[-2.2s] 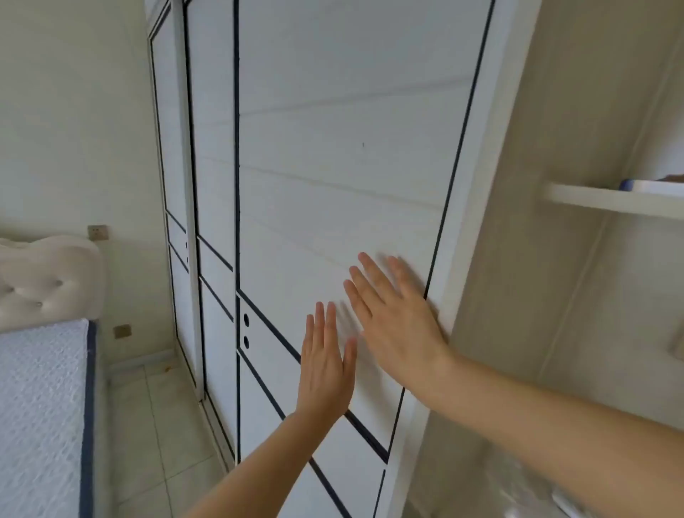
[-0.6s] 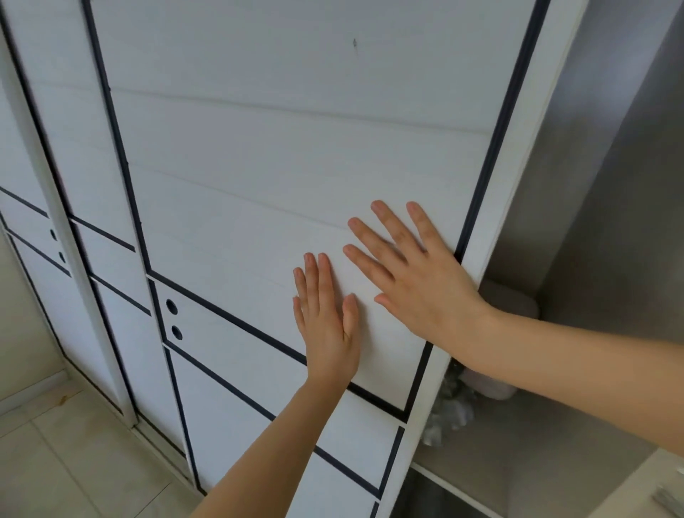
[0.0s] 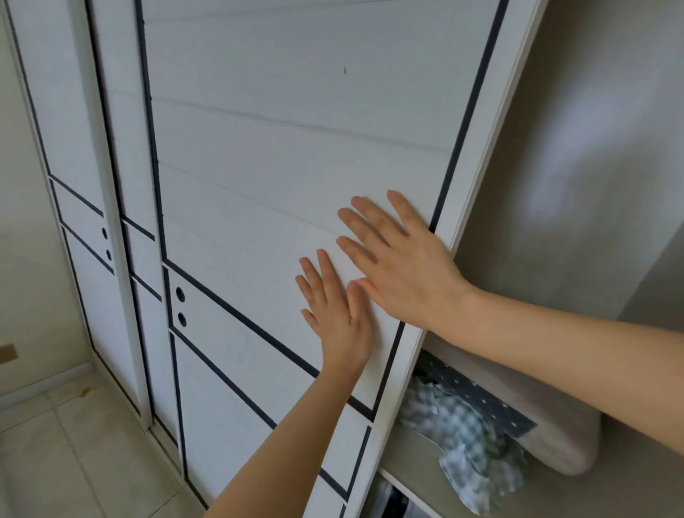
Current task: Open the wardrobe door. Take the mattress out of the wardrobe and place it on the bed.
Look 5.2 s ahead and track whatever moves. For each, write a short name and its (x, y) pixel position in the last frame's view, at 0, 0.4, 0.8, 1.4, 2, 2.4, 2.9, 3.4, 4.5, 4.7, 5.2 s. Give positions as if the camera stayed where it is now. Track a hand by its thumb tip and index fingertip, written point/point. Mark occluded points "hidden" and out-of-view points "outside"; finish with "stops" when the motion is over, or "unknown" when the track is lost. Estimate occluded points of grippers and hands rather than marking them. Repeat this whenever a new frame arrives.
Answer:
white sliding wardrobe door with black trim: (278, 198) (244, 186) (216, 176) (178, 164) (170, 161) (175, 174) stops
gray foam mattress pad with blue quilted panel: (524, 401) (524, 401) (524, 401) (524, 401) (524, 401) (524, 401) (524, 401) (427, 311) (432, 322) (420, 313) (437, 291)
left hand: (348, 279)/(318, 251) (298, 255)/(275, 231) (257, 236)/(237, 215) (218, 218)/(204, 199) (210, 212)/(192, 194) (204, 217)/(196, 200) (312, 274)/(315, 264) (395, 299)/(386, 302) (386, 303)/(357, 273) (386, 278)/(350, 241) (392, 239)/(329, 191)
right hand: (349, 276)/(332, 223) (302, 250)/(281, 204) (256, 234)/(238, 192) (217, 212)/(201, 177) (208, 209)/(193, 175) (225, 230)/(213, 214) (363, 292)/(363, 286) (445, 287)/(449, 284) (451, 272)/(472, 276) (467, 270)/(488, 290) (515, 249)/(523, 275)

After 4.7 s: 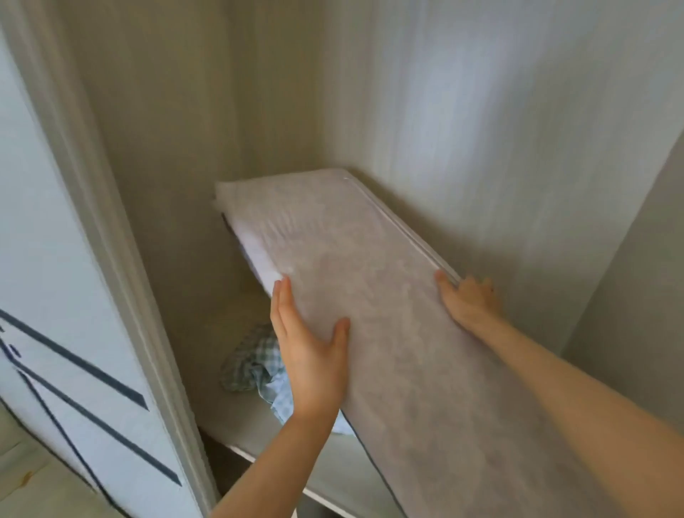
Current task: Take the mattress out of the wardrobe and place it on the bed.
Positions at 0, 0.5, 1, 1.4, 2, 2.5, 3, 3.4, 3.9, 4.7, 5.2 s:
gray foam mattress pad with blue quilted panel: (395, 352) (379, 326) (334, 278) (193, 340) hidden hidden outside outside outside outside outside
left hand: (343, 319)/(283, 280) (330, 314)/(200, 249) (289, 371)/(15, 260) unknown
right hand: (440, 272)/(467, 286) (507, 256)/(516, 281) (518, 288)/(521, 294) (439, 365)/(427, 333) outside unknown

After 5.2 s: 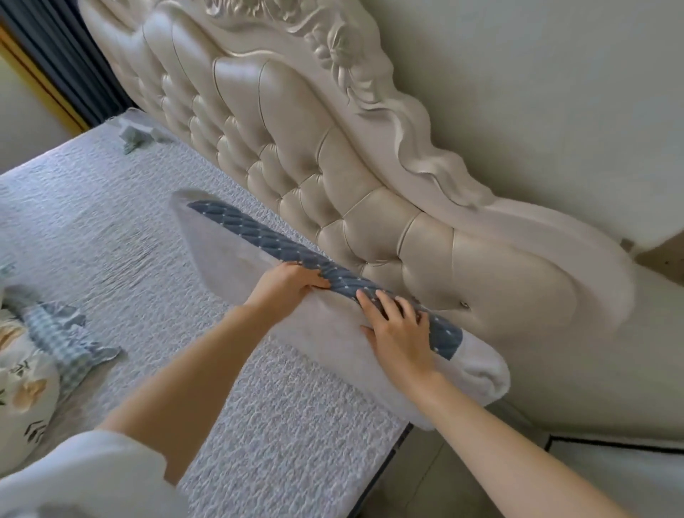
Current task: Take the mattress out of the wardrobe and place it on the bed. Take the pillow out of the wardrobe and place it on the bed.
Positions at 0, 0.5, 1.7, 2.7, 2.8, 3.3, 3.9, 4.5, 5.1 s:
gray foam mattress pad with blue quilted panel: (326, 310) (308, 284) (288, 353) (290, 291) (291, 293) (293, 295) stops
left hand: (311, 285)/(324, 281) (319, 301)/(315, 298) (268, 375)/(240, 399) (288, 334)/(267, 352) (290, 338)/(269, 355) (288, 340)/(268, 356) (275, 401)/(285, 395) outside outside
right hand: (364, 337)/(363, 300) (342, 343)/(352, 302) (323, 322)/(345, 320) (372, 319)/(386, 296) (378, 324)/(412, 310) (382, 327)/(417, 327) (324, 385)/(328, 369) outside outside

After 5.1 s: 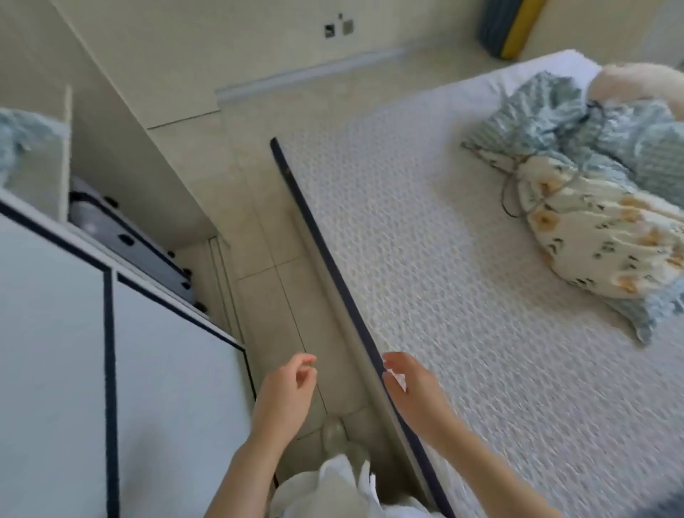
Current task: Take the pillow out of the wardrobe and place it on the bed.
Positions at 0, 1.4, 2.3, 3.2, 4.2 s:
floral pillow with green checked ruffle: (21, 139) (21, 139) outside outside outside
left hand: (312, 367)/(318, 357) (46, 165)/(15, 158) outside outside outside
right hand: (387, 371)/(381, 354) (76, 133)/(59, 126) outside outside outside

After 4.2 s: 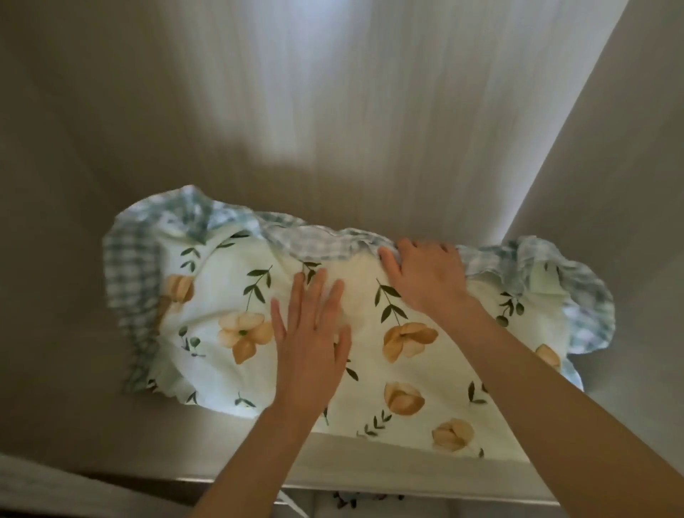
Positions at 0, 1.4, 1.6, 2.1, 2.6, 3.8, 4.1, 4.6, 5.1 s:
floral pillow with green checked ruffle: (358, 336) (368, 428) (392, 445) (415, 515) outside hidden hidden hidden hidden
left hand: (345, 324)/(336, 282) (298, 440)/(211, 454) (329, 463)/(290, 481) outside unknown
right hand: (384, 248)/(404, 260) (380, 351)/(397, 325) (395, 365)/(411, 338) (424, 391)/(430, 363) outside/(317, 514) unknown

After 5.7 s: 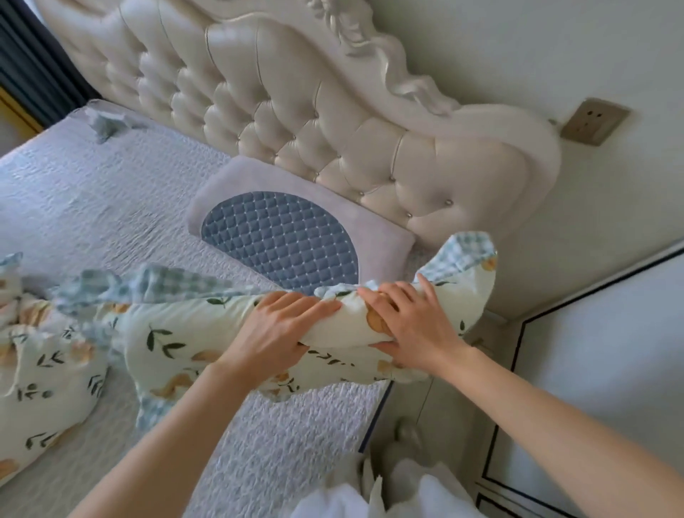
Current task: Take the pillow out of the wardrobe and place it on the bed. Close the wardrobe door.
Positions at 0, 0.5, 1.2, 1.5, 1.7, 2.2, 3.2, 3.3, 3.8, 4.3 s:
floral pillow with green checked ruffle: (294, 336) (306, 272) (325, 265) (327, 265) (327, 266) (292, 237) (303, 233) stops
left hand: (306, 335)/(333, 301) (317, 218)/(334, 195) (315, 243)/(286, 256) (317, 236)/(304, 261) (327, 228)/(296, 250) (285, 203)/(253, 214) (326, 255)/(311, 259) (323, 261)/(309, 263) (322, 418)/(317, 410) outside
right hand: (370, 348)/(364, 289) (373, 236)/(359, 196) (378, 205)/(380, 186) (367, 206)/(379, 191) (359, 202)/(370, 200) (329, 172)/(314, 151) (349, 214)/(336, 200) (343, 224)/(328, 213) (313, 352)/(289, 350) outside

